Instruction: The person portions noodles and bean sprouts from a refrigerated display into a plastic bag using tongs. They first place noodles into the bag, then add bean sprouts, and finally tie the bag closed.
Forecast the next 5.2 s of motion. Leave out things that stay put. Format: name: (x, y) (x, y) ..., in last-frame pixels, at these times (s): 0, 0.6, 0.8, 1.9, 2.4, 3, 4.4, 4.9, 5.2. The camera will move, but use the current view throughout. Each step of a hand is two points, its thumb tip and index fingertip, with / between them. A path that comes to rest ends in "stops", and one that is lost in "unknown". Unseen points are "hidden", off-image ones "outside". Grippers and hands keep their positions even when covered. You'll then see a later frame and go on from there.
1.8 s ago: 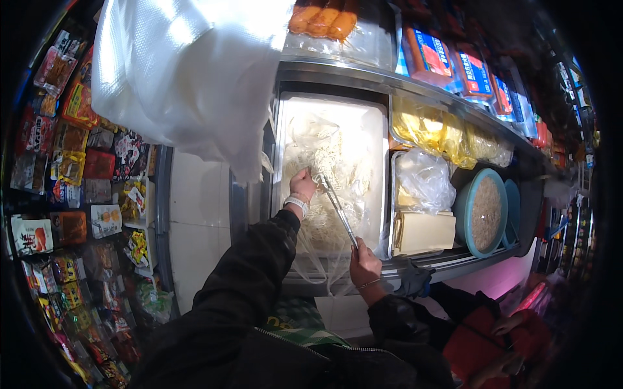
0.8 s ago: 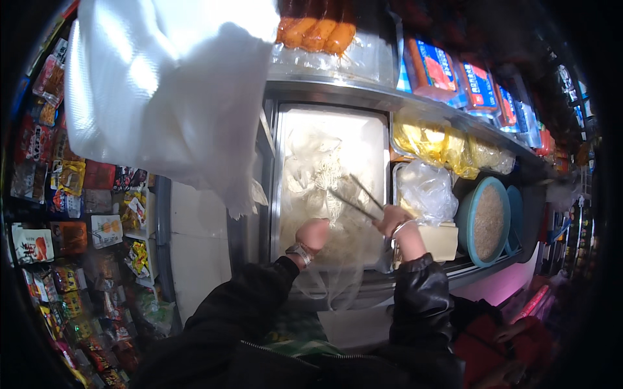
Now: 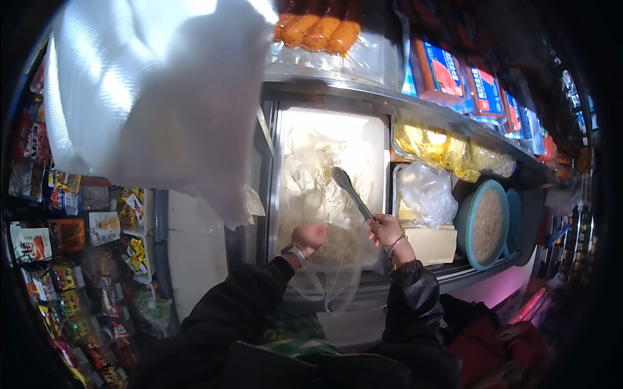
metal serving tongs: (355, 198) (360, 214) (369, 215) (353, 199) (360, 187) (348, 165) (359, 207) (356, 187) (371, 173)
clear plastic bag of noodles: (311, 199) (312, 191) (318, 192) (315, 201) (312, 189) (311, 191) (320, 184) (358, 193) (343, 190)
left hand: (324, 230)/(323, 228) (308, 206)/(308, 203) (340, 205)/(337, 205) (337, 219)/(340, 223) (329, 205)/(333, 206) (330, 222)/(324, 223) (330, 209)/(318, 215) (342, 202)/(322, 218) (328, 217)/(321, 229)
right hand: (368, 221)/(366, 225) (365, 246)/(369, 249) (358, 251)/(361, 252) (367, 216)/(372, 224) (370, 211)/(368, 213) (356, 193)/(360, 192) (366, 222)/(363, 228) (364, 200)/(348, 203) (373, 192)/(367, 192)

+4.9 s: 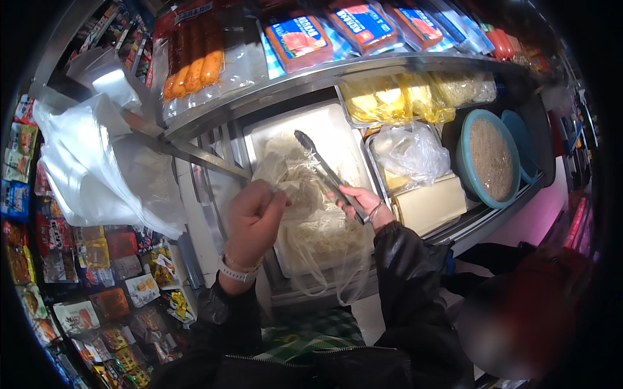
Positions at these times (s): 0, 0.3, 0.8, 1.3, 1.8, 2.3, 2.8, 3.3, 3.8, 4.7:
metal serving tongs: (331, 176) (335, 158) (337, 148) (341, 163) (323, 198) (347, 189) (320, 167) (346, 186) (327, 205) (341, 205)
clear plastic bag of noodles: (290, 182) (291, 184) (298, 177) (298, 165) (295, 167) (295, 178) (298, 191) (297, 182) (295, 186) (296, 197)
left hand: (279, 195)/(265, 214) (286, 213)/(284, 225) (309, 190)/(303, 200) (318, 176)/(309, 183) (293, 179)/(288, 175) (303, 200)/(300, 195) (318, 216)/(317, 210) (304, 189)/(308, 192) (305, 190)/(307, 192) (294, 196)/(293, 202)
right hand: (343, 185)/(330, 194) (344, 175)/(340, 177) (353, 172)/(351, 175) (353, 184)/(350, 185) (346, 216)/(349, 213) (372, 209)/(385, 200) (337, 179)/(345, 179) (366, 211)/(368, 209) (352, 218)/(349, 207) (371, 222)/(371, 219)

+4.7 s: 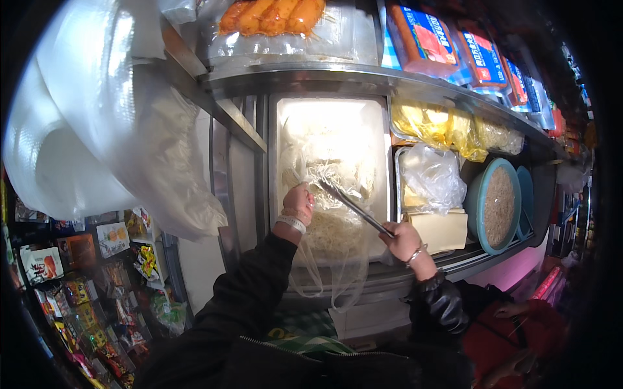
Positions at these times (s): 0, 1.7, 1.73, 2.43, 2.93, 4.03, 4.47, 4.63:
metal serving tongs: (356, 208) (390, 182) (399, 184) (452, 219) (371, 292) (363, 330) (352, 321) (374, 313)
clear plastic bag of noodles: (310, 185) (341, 222) (344, 226) (348, 272) (324, 309) (311, 310) (329, 299) (327, 273)
left hand: (307, 183)/(306, 189) (309, 190)/(308, 192) (308, 194)/(308, 196) (319, 255)/(320, 256) (300, 286)/(311, 282) (286, 294)/(297, 286) (312, 276)/(321, 271) (310, 251)/(319, 248)
right hand: (382, 234)/(381, 231) (389, 219)/(397, 219) (392, 223)/(401, 223) (400, 254)/(409, 256) (372, 321)/(372, 310) (379, 367)/(378, 355) (366, 353)/(370, 343) (388, 349)/(388, 339)

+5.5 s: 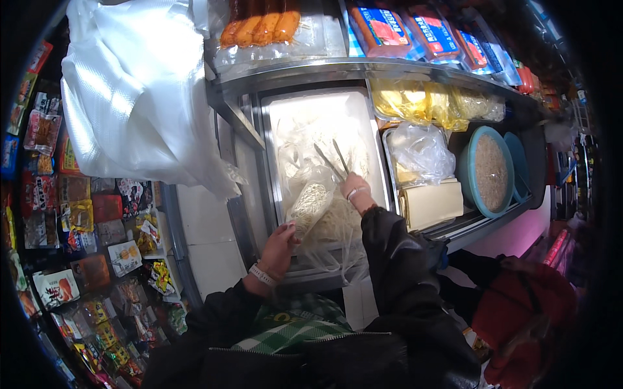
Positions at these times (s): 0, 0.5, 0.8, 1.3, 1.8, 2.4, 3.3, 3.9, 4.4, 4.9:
metal serving tongs: (336, 163) (336, 171) (345, 187) stops
clear plastic bag of noodles: (311, 201) (315, 203) (322, 187) (322, 214) (315, 207) stops
clear plastic bag for bean sprouts: hidden hidden hidden hidden hidden (146, 120) (170, 219) (336, 313) (388, 317) (447, 317)
left hand: (292, 226)/(297, 223) (300, 208)/(304, 203) (311, 192)/(312, 198) (302, 200)/(300, 201) (225, 203)/(207, 197) (139, 175)/(138, 181) (205, 280)/(202, 285) (299, 317)/(300, 304) (361, 320)/(356, 319) (446, 310)/(438, 312)
right hand: (341, 183)/(350, 180) (334, 170)/(332, 179) (307, 204)/(309, 203) (347, 239)/(353, 235) (343, 249)/(344, 242) (309, 278)/(310, 273) (243, 276)/(240, 254) (346, 300)/(327, 289) (391, 314)/(389, 305) (464, 310)/(465, 309)

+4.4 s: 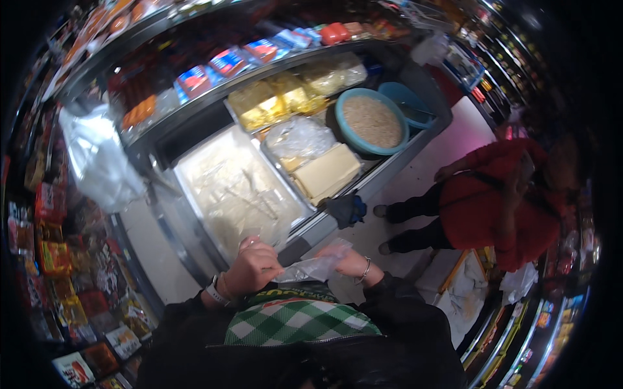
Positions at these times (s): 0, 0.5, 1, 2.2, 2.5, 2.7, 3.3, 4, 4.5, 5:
clear plastic bag for bean sprouts: (313, 265) (388, 244) (410, 230) (429, 165) (412, 157) (403, 148) (413, 140) (409, 129) (417, 132) (415, 113)
slotted metal tongs: hidden (413, 109) (413, 109) (413, 109) (413, 109) (413, 109) (407, 106) (398, 122) (404, 118) (424, 115)
left hand: (281, 272)/(276, 272) (378, 238)/(371, 244) (410, 231)/(412, 227) (419, 147)/(422, 147) (392, 153)/(390, 152) (383, 142)/(380, 143) (400, 139)/(397, 134) (399, 133)/(400, 131) (405, 130)/(399, 123) (401, 106)/(400, 106)
right hand: (322, 265)/(316, 259) (403, 231)/(406, 231) (410, 233)/(408, 233) (435, 160)/(432, 158) (429, 154)/(427, 158) (424, 133)/(420, 136) (417, 116)/(413, 114) (402, 127)/(400, 129) (409, 124)/(405, 123) (428, 121)/(424, 119)

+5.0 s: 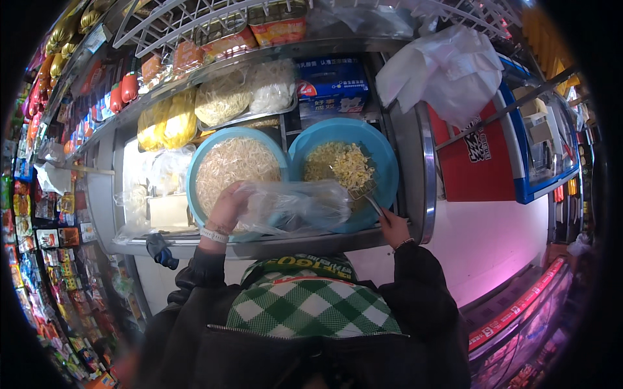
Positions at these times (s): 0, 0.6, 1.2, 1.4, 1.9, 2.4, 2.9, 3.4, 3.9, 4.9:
clear plastic bag for bean sprouts: (294, 207) (309, 209) (316, 224) (312, 227) (305, 228) (294, 235) (289, 240) (303, 248) (307, 228) (310, 238)
slotted metal tongs: (374, 204) (369, 219) (343, 231) (332, 230) (368, 236) (378, 194) (347, 183) (357, 188) (385, 195) (381, 183)
left hand: (248, 189)/(254, 188) (282, 191)/(279, 188) (290, 205)/(297, 207) (276, 215)/(289, 224) (272, 222)/(284, 224) (265, 237)/(276, 227) (257, 246)/(269, 233) (259, 238)/(280, 222) (262, 217)/(276, 211) (271, 232)/(285, 225)
right hand: (381, 217)/(383, 208) (384, 240)/(383, 226) (364, 247)/(364, 244) (357, 247)/(359, 244) (388, 249)/(389, 239) (391, 195)/(395, 194) (356, 190)/(356, 190) (369, 198)/(370, 193) (398, 210)/(399, 201) (398, 190)/(399, 190)

